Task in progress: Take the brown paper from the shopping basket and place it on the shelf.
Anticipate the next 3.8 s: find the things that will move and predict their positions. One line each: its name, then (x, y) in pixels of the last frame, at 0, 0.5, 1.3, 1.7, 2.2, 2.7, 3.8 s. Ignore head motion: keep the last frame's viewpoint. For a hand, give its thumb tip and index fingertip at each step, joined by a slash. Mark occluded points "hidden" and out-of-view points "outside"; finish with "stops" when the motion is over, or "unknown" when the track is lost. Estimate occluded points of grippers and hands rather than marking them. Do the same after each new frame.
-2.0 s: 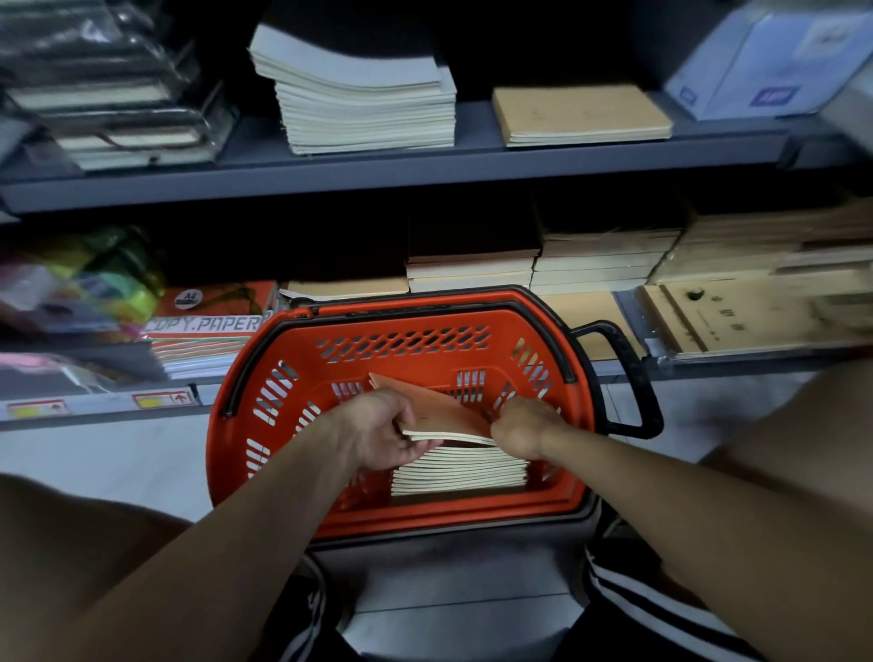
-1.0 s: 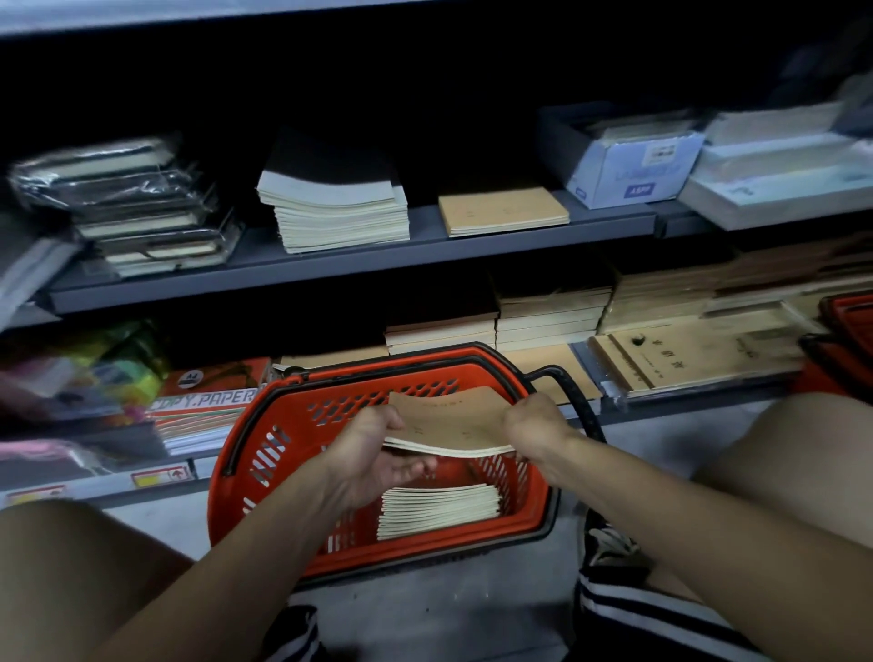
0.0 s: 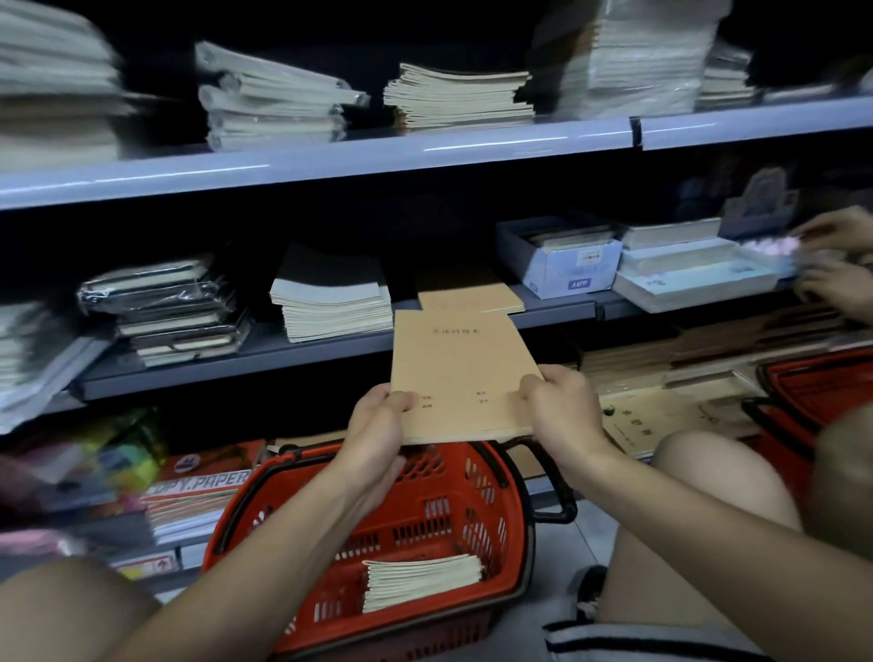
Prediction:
thin bunch of brown paper notebooks: (461, 374) (462, 311) (466, 276) (460, 295) (463, 293) stops
left hand: (412, 399)/(424, 394) (422, 335)/(427, 324) (445, 278)/(441, 276) (431, 291)/(416, 287) (454, 310)/(434, 295) (450, 311)/(431, 298) (427, 347)/(414, 323)
right hand: (528, 385)/(511, 386) (522, 343)/(529, 348) (501, 281)/(502, 274) (499, 288)/(507, 294) (488, 305)/(504, 291) (487, 305)/(504, 290) (508, 325)/(512, 302)

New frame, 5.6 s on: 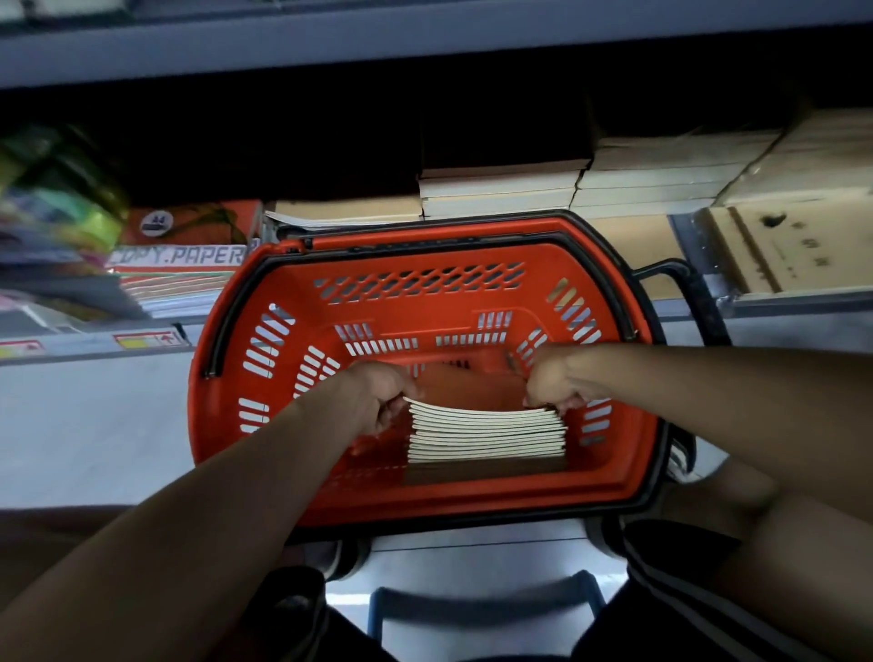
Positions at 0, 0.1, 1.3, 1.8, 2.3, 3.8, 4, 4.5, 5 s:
thin bunch of plain brown paper notebooks: (472, 392) hidden hidden (481, 393) (483, 357) outside outside outside outside

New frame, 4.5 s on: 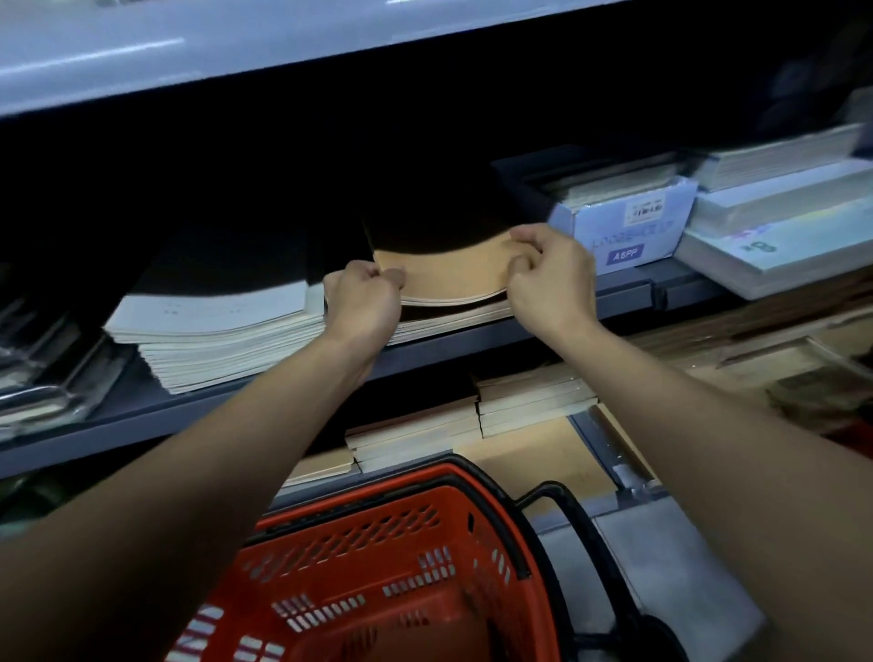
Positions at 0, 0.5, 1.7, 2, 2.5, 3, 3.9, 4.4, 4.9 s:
thin bunch of plain brown paper notebooks: (447, 261) (445, 279) stops
thin bunch of brown paper notebooks: (428, 642) (428, 642) (428, 642) (428, 642) (428, 642) (428, 642) outside (406, 659) (397, 652)
left hand: (401, 265)/(399, 278) (437, 312)/(392, 270) (401, 388)/(373, 315) (386, 443)/(362, 376) (338, 549)/(326, 484) (329, 647)/(341, 650) outside unknown
right hand: (526, 259)/(512, 235) (479, 297)/(499, 272) (495, 359)/(521, 289) (477, 433)/(485, 366) (432, 535)/(426, 475) (425, 621)/(426, 583) outside unknown

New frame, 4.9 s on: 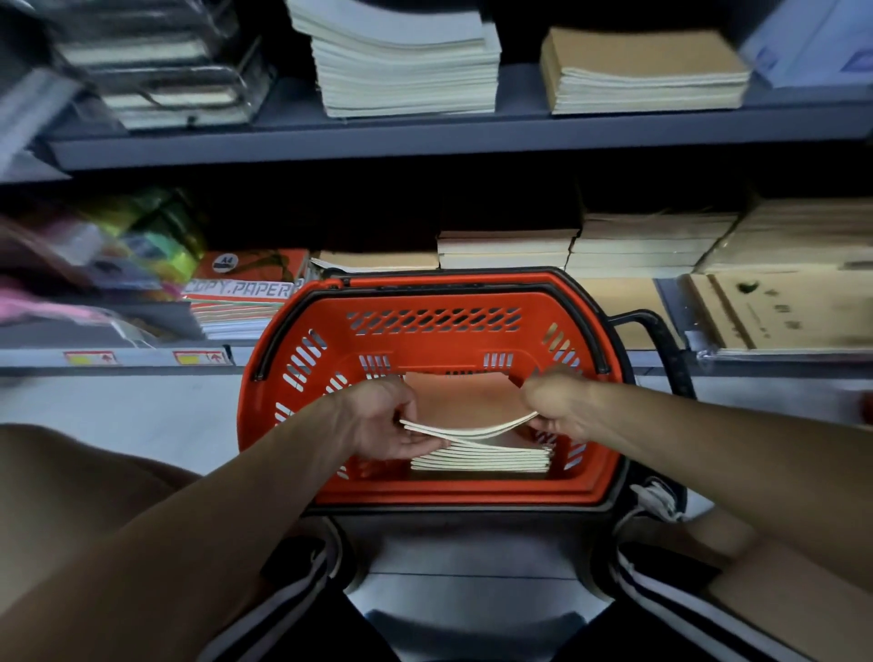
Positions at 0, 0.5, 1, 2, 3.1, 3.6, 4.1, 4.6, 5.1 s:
thin bunch of brown paper notebooks: (465, 405) (460, 381) (488, 344) (642, 109) outside (639, 41) (644, 38) stops
left hand: (402, 430)/(422, 413) (418, 415)/(443, 373) (429, 421)/(462, 375) (550, 199)/(546, 168) outside (600, 27)/(555, 16) (613, 67)/(588, 32) (607, 66)/(580, 23) (555, 124)/(560, 52)
right hand: (518, 393)/(512, 394) (525, 413)/(522, 410) (586, 408)/(553, 399) (756, 187)/(758, 142) outside (745, 36)/(730, 36) (689, 69)/(725, 36) (688, 69)/(726, 38) (707, 113)/(741, 52)

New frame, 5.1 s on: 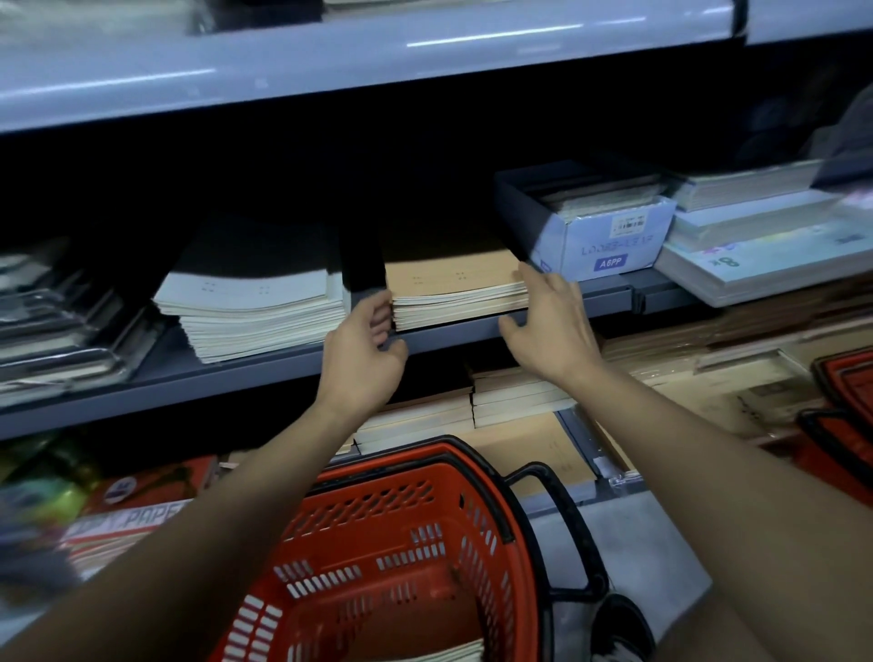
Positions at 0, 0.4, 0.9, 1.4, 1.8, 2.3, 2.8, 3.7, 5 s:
thin bunch of brown paper notebooks: (416, 629) (416, 629) (416, 629) (416, 629) (416, 629) (416, 629) (404, 632) (377, 585) (369, 456)
left hand: (394, 344)/(387, 293) (360, 378)/(367, 339) (320, 455)/(324, 407) (328, 523)/(339, 484) (347, 563)/(360, 545) (348, 634)/(339, 645) outside/(336, 658) (325, 582)/(348, 594) (289, 530)/(331, 519)
right hand: (509, 316)/(518, 273) (499, 354)/(518, 295) (453, 465)/(456, 400) (416, 532)/(421, 472) (416, 562)/(417, 543) (469, 622)/(466, 610) (465, 626)/(468, 596) (452, 585)/(453, 609) (490, 465)/(491, 509)

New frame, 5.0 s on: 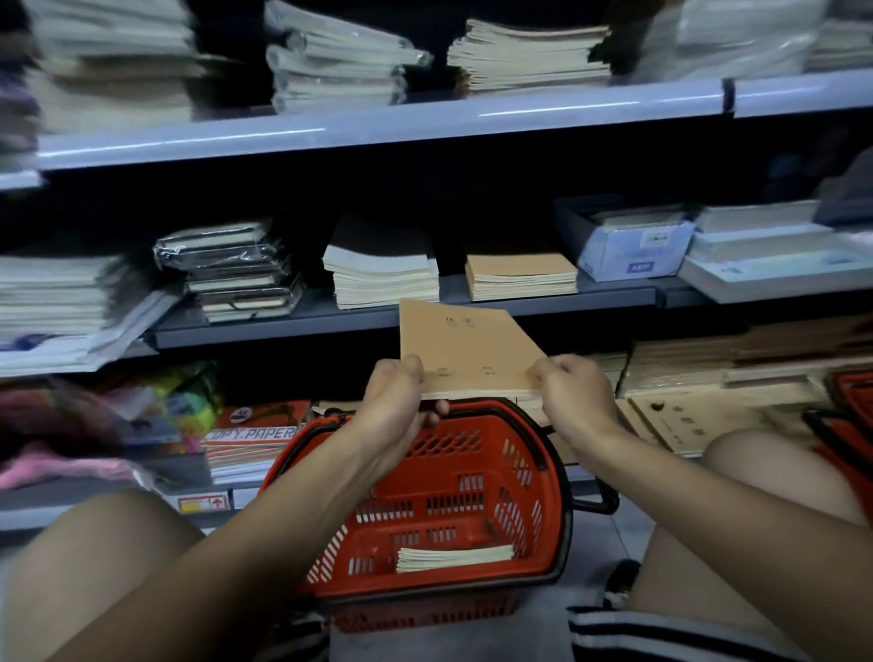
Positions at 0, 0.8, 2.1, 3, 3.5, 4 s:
thin bunch of brown paper notebooks: (467, 347) (509, 244) (515, 257) stops
left hand: (418, 379)/(443, 376) (458, 275)/(465, 266) (498, 259)/(470, 241) (494, 269)/(480, 252) (486, 294)/(476, 258) (473, 329)/(463, 295)
right hand: (540, 364)/(538, 390) (565, 279)/(563, 283) (556, 254)/(568, 243) (536, 272)/(557, 257) (545, 289)/(562, 261) (544, 323)/(555, 290)

